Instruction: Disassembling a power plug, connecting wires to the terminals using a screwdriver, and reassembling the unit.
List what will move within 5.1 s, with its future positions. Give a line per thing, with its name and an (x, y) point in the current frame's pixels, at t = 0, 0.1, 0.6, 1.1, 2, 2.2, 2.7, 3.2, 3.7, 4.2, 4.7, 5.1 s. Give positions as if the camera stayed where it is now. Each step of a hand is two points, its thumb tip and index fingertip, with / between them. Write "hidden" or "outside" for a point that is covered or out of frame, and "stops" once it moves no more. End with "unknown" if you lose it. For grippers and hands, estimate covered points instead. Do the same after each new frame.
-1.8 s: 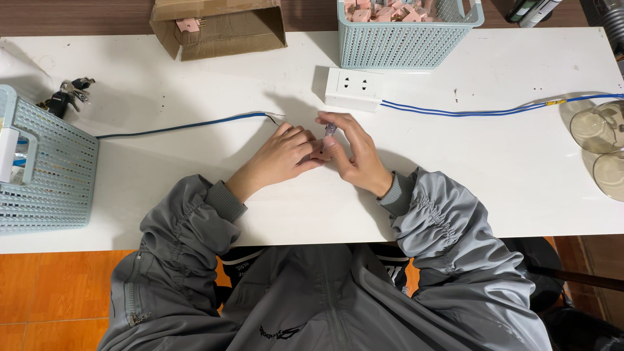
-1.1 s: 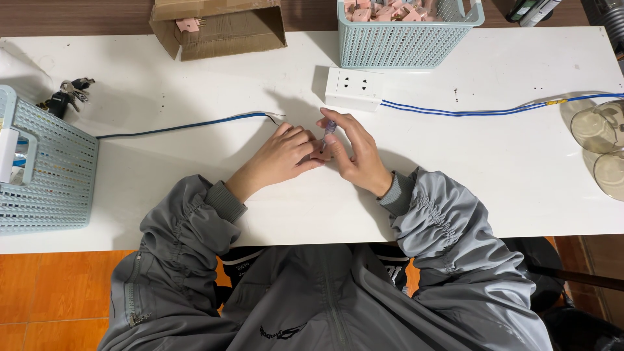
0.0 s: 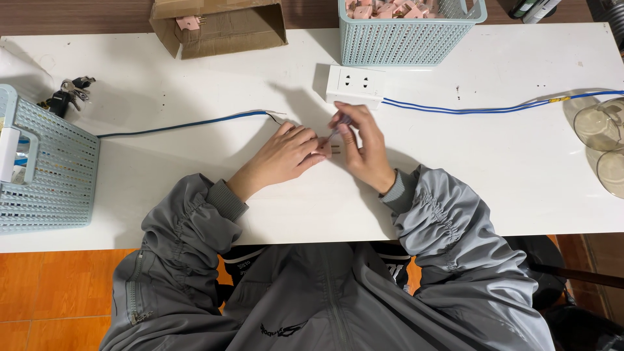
clear purple tester screwdriver: (336, 130) (354, 120) (359, 132) (345, 156) (315, 156) (317, 149) (337, 130) (331, 151) (331, 153) (332, 153) (351, 137) (353, 135)
pink plug base: (324, 149) (324, 145) (319, 145) (280, 103) (276, 102) (279, 102) (294, 119) (312, 149) stops
pink plug cover: (324, 148) (324, 144) (319, 143) (280, 102) (275, 101) (278, 101) (293, 118) (312, 148) (313, 151) (314, 150) (330, 134) (335, 132)
brass plug pin: (335, 146) (335, 143) (329, 139) (290, 93) (284, 92) (287, 92) (303, 113) hidden hidden hidden (328, 148) (327, 148)
left hand: (325, 160)/(313, 152) (325, 154)/(318, 146) (314, 134)/(320, 123) (269, 95)/(274, 90) (261, 93)/(267, 89) (264, 94)/(270, 90) (284, 108)/(290, 101) (309, 138)/(312, 131) (308, 135)/(311, 125) (313, 144)/(314, 130) (321, 164)/(318, 135) (322, 160)/(321, 143)
right hand: (342, 127)/(335, 106) (354, 119)/(347, 100) (342, 127)/(341, 117) (331, 153)/(324, 149) (308, 148)/(294, 140) (308, 141)/(295, 129) (320, 130)/(319, 118) (312, 160)/(318, 140) (317, 163)/(320, 147) (318, 163)/(320, 145) (332, 148)/(335, 132) (341, 144)/(339, 125)

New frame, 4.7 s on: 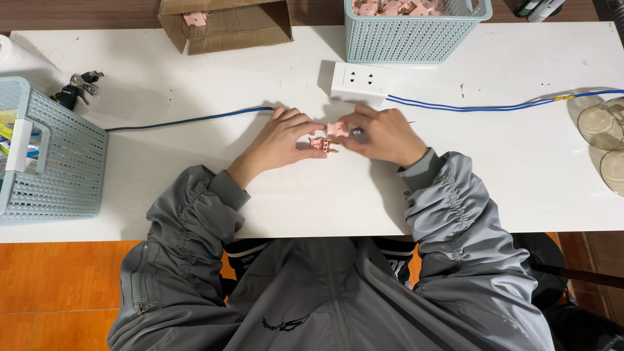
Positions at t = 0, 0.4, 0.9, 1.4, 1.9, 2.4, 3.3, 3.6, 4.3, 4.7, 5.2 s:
clear purple tester screwdriver: (357, 132) (359, 129) (351, 105) (362, 96) (342, 119) (339, 122) (372, 93) (356, 102) (344, 105) stops
dark blue cable with stripped ends: (198, 119) (198, 119) (198, 119) (198, 119) (198, 119) (198, 119) (198, 119) (198, 119) (194, 119) (199, 131) (208, 140)
left hand: (326, 158)/(324, 129) (327, 155)/(327, 138) (325, 152)/(322, 141) (325, 154)/(323, 143) (328, 153)/(318, 144) (327, 153)/(319, 144) (321, 143)/(320, 128) (322, 128)/(320, 116) (271, 107)/(265, 108) (295, 126)/(295, 127) (315, 141)/(311, 142)
right hand: (338, 143)/(340, 127) (346, 138)/(345, 120) (349, 114)/(347, 92) (354, 102)/(352, 87) (339, 119)/(339, 105) (337, 126)/(338, 100) (366, 95)/(378, 81) (360, 107)/(364, 100) (339, 131)/(343, 117) (325, 138)/(326, 116) (324, 140)/(324, 135)

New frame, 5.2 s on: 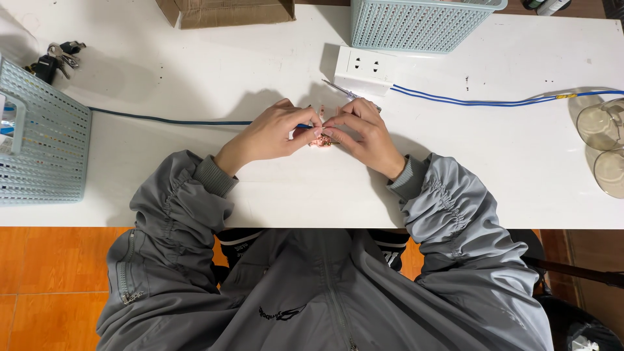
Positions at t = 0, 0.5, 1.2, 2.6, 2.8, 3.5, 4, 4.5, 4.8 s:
left hand: (318, 130)/(314, 131) (319, 132)/(312, 139) (321, 129)/(311, 137) (317, 128)/(308, 135) (317, 127)/(309, 135) (317, 128)/(308, 136) (317, 128)/(308, 136) (316, 127)/(308, 135) (308, 117)/(300, 122)

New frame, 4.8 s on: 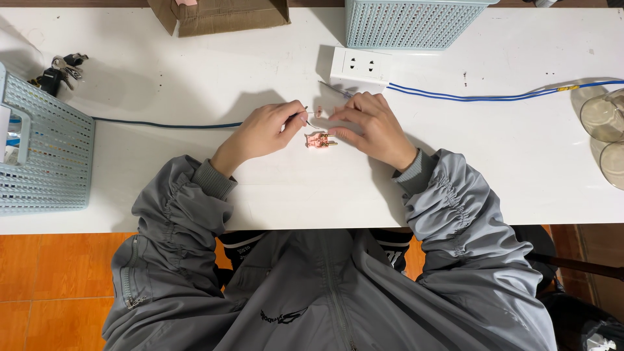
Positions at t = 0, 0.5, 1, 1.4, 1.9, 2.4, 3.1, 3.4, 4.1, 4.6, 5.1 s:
brass plug pin: (328, 133) (328, 134) (327, 134) (326, 132) (324, 126) (323, 125) (324, 127) (323, 129) (323, 128) (324, 125) (329, 117)
left hand: (305, 119)/(298, 124) (314, 141)/(311, 129) (314, 140)/(310, 133) (315, 131)/(311, 126) (317, 130)/(317, 131) (318, 130)/(320, 130) (319, 132)/(320, 131) (319, 131)/(319, 135) (318, 127)/(317, 132) (319, 136)/(316, 130) (304, 116)/(300, 121)
right hand: (331, 129)/(334, 119) (331, 139)/(336, 133) (329, 139)/(334, 134) (330, 134)/(333, 131) (327, 131)/(327, 126) (326, 130)/(326, 124) (326, 130)/(327, 125) (325, 130)/(326, 127) (325, 131)/(325, 126) (325, 129)/(327, 126) (330, 122)/(332, 116)

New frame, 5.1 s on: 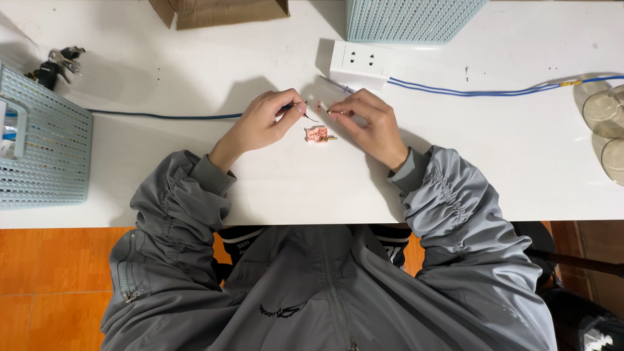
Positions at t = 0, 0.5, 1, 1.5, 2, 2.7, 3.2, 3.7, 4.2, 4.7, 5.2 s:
brass plug pin: (329, 111) (327, 112) (324, 115) (322, 121) (324, 128) stops
left hand: (304, 110)/(299, 116) (306, 114)/(300, 122) (308, 116)/(303, 125) (314, 126)/(311, 122) (314, 143)/(313, 130) (309, 139)/(305, 136) (310, 140)/(305, 136) (309, 136)/(308, 132) (308, 137)/(315, 132) (309, 140)/(316, 135) (309, 141)/(309, 132)
right hand: (330, 116)/(332, 110) (330, 115)/(332, 110) (327, 118)/(329, 114) (324, 123)/(324, 118) (324, 129)/(324, 127) (323, 130)/(323, 128) (324, 131)/(325, 128) (327, 130)/(327, 128) (329, 130)/(327, 128) (331, 132)/(329, 133) (328, 127)/(327, 124)

